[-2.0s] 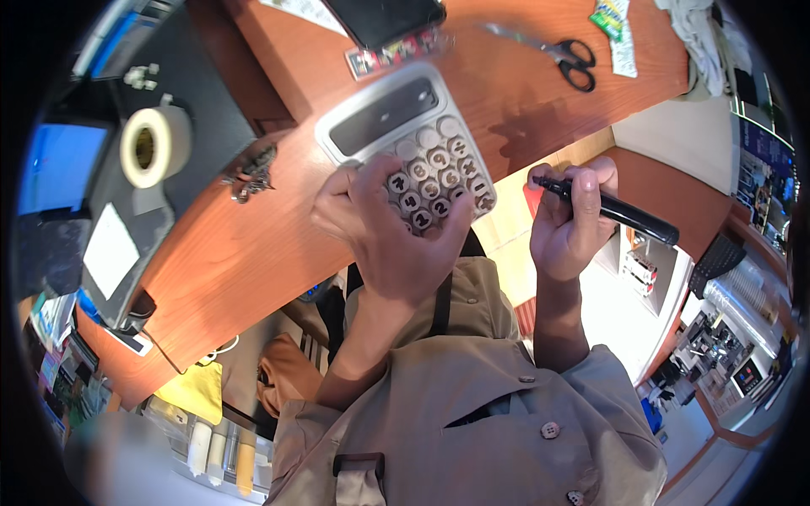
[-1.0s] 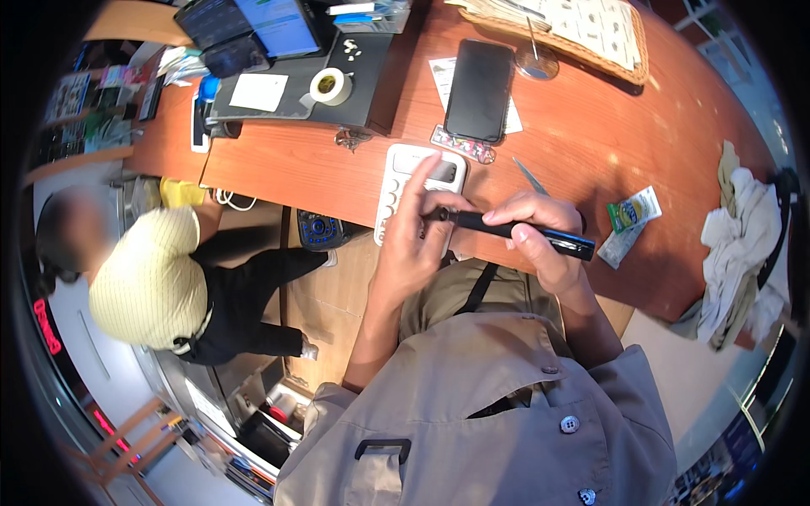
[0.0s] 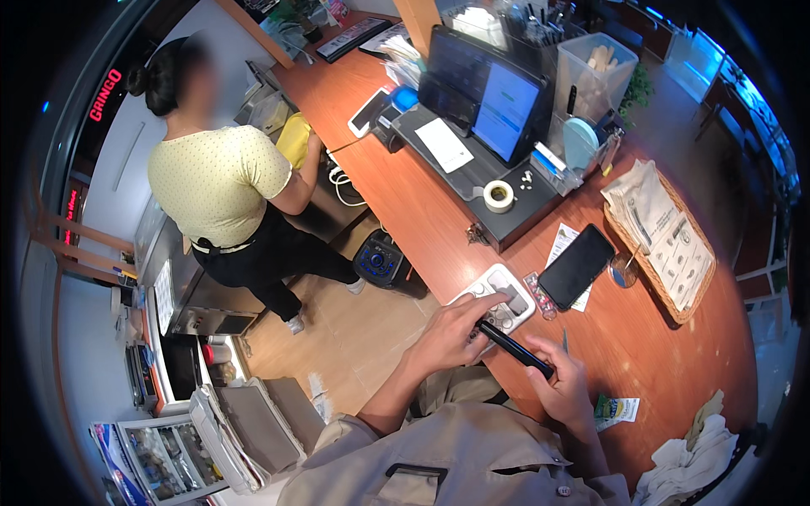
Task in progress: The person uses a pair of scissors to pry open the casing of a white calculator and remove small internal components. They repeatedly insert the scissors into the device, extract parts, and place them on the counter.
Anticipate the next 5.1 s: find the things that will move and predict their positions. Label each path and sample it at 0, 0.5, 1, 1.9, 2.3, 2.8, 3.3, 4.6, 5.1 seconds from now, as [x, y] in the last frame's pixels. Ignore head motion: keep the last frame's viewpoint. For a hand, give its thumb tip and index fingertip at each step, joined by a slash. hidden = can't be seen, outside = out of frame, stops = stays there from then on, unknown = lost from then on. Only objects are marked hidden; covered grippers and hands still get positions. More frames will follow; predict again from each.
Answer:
black marker: [513, 347] [452, 320] [449, 136] [445, 145] stops
black marker cap: [485, 326] [419, 308] [422, 123] stops
left hand: [484, 333]/[506, 295] [428, 312]/[418, 266] [395, 294]/[387, 260] [393, 397]/[395, 397] [423, 430]/[425, 432] [396, 359]/[394, 354] [406, 278]/[413, 274] [468, 280]/[491, 275] [466, 286]/[495, 279]
right hand: [529, 369]/[526, 348] [465, 337]/[467, 319] [473, 155]/[464, 136] [413, 254]/[402, 245] [400, 414]/[387, 409] [395, 429]/[383, 421] [461, 359]/[460, 360] [501, 338]/[510, 340] [502, 332]/[512, 346]

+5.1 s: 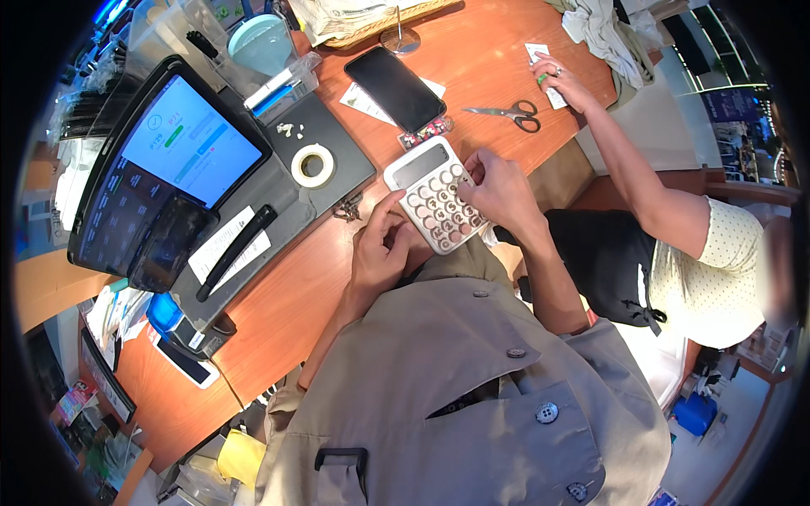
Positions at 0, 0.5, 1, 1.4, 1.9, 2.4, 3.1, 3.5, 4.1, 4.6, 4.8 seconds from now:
black-handled scissors: [510, 114] [495, 115] [505, 229] [498, 242] [498, 240] [491, 240] [494, 122] [497, 133] stops
left hand: [405, 225]/[397, 192] [409, 232]/[399, 195] [426, 195]/[441, 170] [442, 165]/[454, 137] [438, 165]/[451, 130] [434, 162]/[447, 128] [424, 228]/[432, 197] [439, 308]/[440, 302] [440, 285]/[434, 278] [352, 299]/[347, 290] [336, 282]/[329, 272]
right hand: [461, 183]/[474, 173] [501, 120]/[497, 105] [496, 210]/[490, 199] [486, 222]/[481, 217] [485, 217]/[481, 216] [482, 219]/[481, 218] [493, 127]/[492, 110] [539, 182]/[528, 163] [705, 333]/[670, 358] [687, 405]/[644, 409] [603, 420]/[592, 429]

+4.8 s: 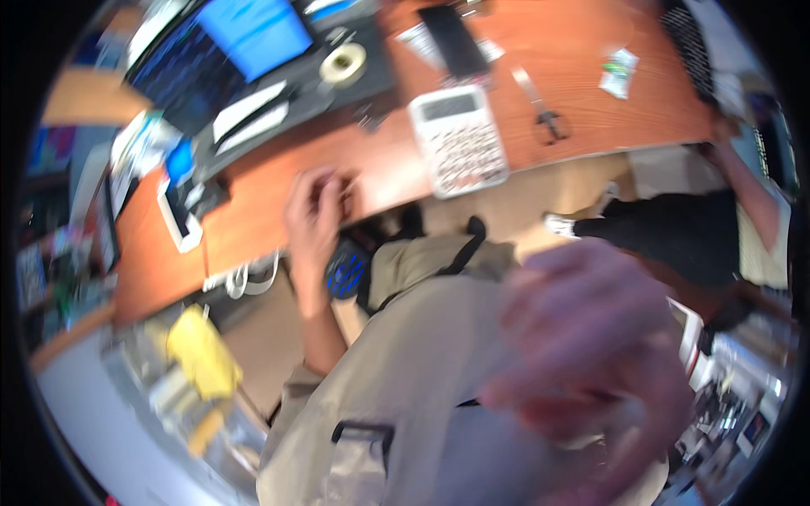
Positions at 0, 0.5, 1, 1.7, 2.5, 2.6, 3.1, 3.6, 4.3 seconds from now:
roll of masking tape: [343, 65] [346, 66] [448, 196] [446, 187] [436, 190] [438, 192] [453, 195] [458, 198] [462, 200]
left hand: [331, 182]/[330, 171] [335, 78]/[329, 69] [426, 205]/[424, 186] [420, 169]/[423, 143] [411, 171]/[421, 146] [410, 174]/[424, 149] [421, 181]/[435, 161] [428, 186]/[434, 169] [427, 185]/[429, 173]
right hand: [512, 403]/[486, 402] [424, 234]/[409, 210] [429, 210]/[431, 164] [437, 203]/[441, 165] [426, 201]/[429, 163] [424, 199]/[428, 163] [429, 195]/[436, 173] [435, 193]/[448, 173] [440, 197]/[446, 180]

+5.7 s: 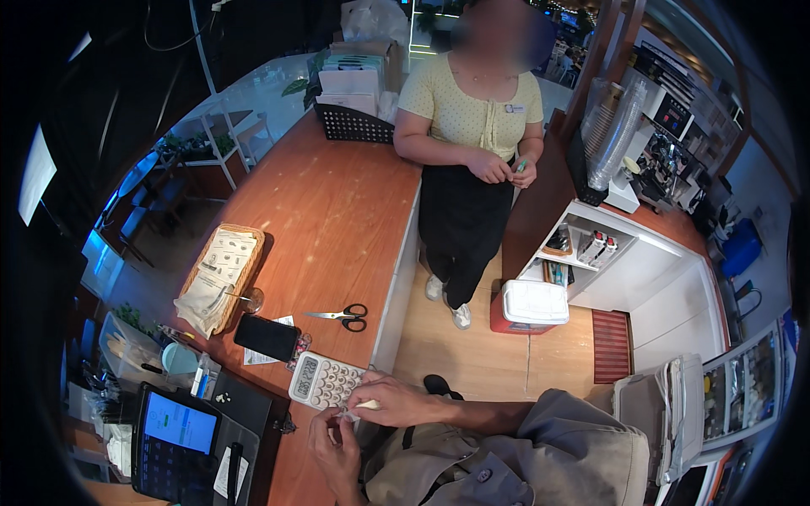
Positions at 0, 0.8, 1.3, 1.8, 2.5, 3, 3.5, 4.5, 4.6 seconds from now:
roll of masking tape: [363, 406] [380, 368] [378, 355] [362, 381] [359, 385] [370, 385] [365, 377] stops
left hand: [344, 419]/[336, 411] [367, 413]/[319, 392] [367, 414]/[331, 391] [366, 412]/[349, 403] [363, 409]/[350, 406] [360, 410]/[357, 411] [354, 403]/[351, 404] [341, 406]/[328, 404] [346, 408]/[328, 402]
right hand: [357, 414]/[353, 407] [372, 378]/[368, 375] [370, 369]/[369, 365] [358, 389]/[360, 385] [355, 396]/[355, 391] [367, 396]/[363, 383] [362, 382]/[360, 375] [358, 386]/[362, 382] [358, 388]/[362, 382]

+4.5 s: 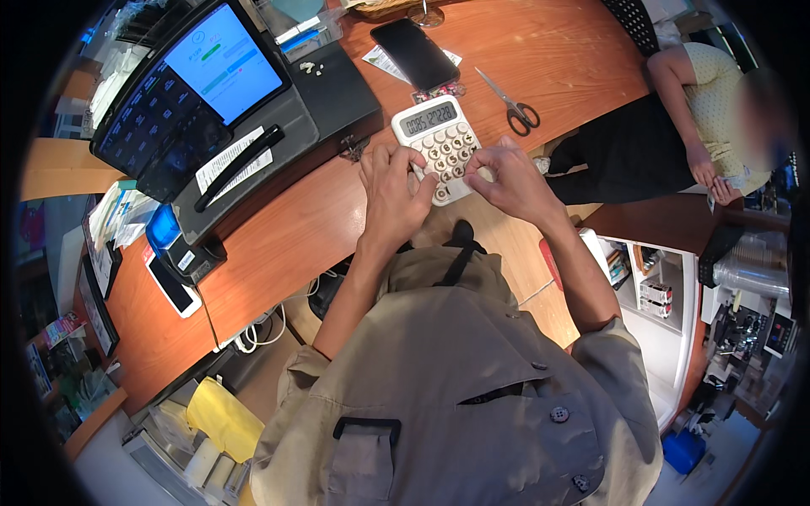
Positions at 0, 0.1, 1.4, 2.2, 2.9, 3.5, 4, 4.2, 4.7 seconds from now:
roll of masking tape: [482, 175] [482, 176] [481, 176] [460, 177] [460, 177] [482, 176] stops
left hand: [432, 179]/[421, 166] [434, 186]/[423, 164] [443, 192]/[429, 163] [428, 194]/[415, 169] [426, 192]/[422, 187] [428, 188]/[422, 169] [437, 190]/[431, 159] stops
right hand: [470, 178]/[476, 177] [469, 179]/[476, 177] [468, 180]/[476, 178] [456, 184]/[459, 182] [453, 184]/[457, 181] [469, 181]/[473, 179] stops

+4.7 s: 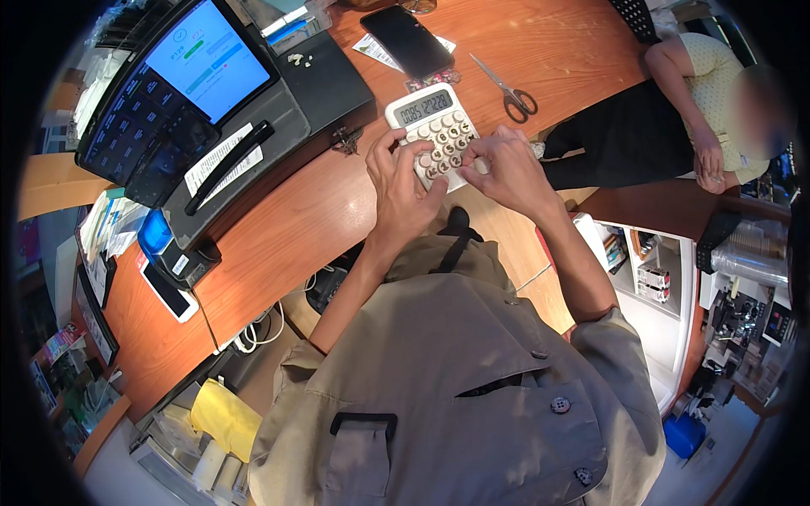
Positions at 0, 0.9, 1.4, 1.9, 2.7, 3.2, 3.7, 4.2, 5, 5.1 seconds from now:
black-handled scissors: [508, 91] [508, 91] [508, 91] [508, 91] [508, 91] [527, 116] [509, 237] [498, 221] stops
roll of masking tape: [480, 166] [482, 167] [478, 168] [478, 165] [490, 166] [492, 158] stops
left hand: [439, 181]/[430, 148] [441, 180]/[433, 145] [441, 180]/[434, 144] [443, 186]/[455, 179] [469, 168]/[485, 142] [480, 169]/[506, 152] stops
right hand: [464, 171]/[473, 166] [474, 169]/[476, 157] [473, 165]/[475, 157] [470, 166]/[472, 155] [517, 105]/[519, 92] [532, 133]/[529, 118] [515, 261]/[508, 236] [502, 243]/[493, 217] stops

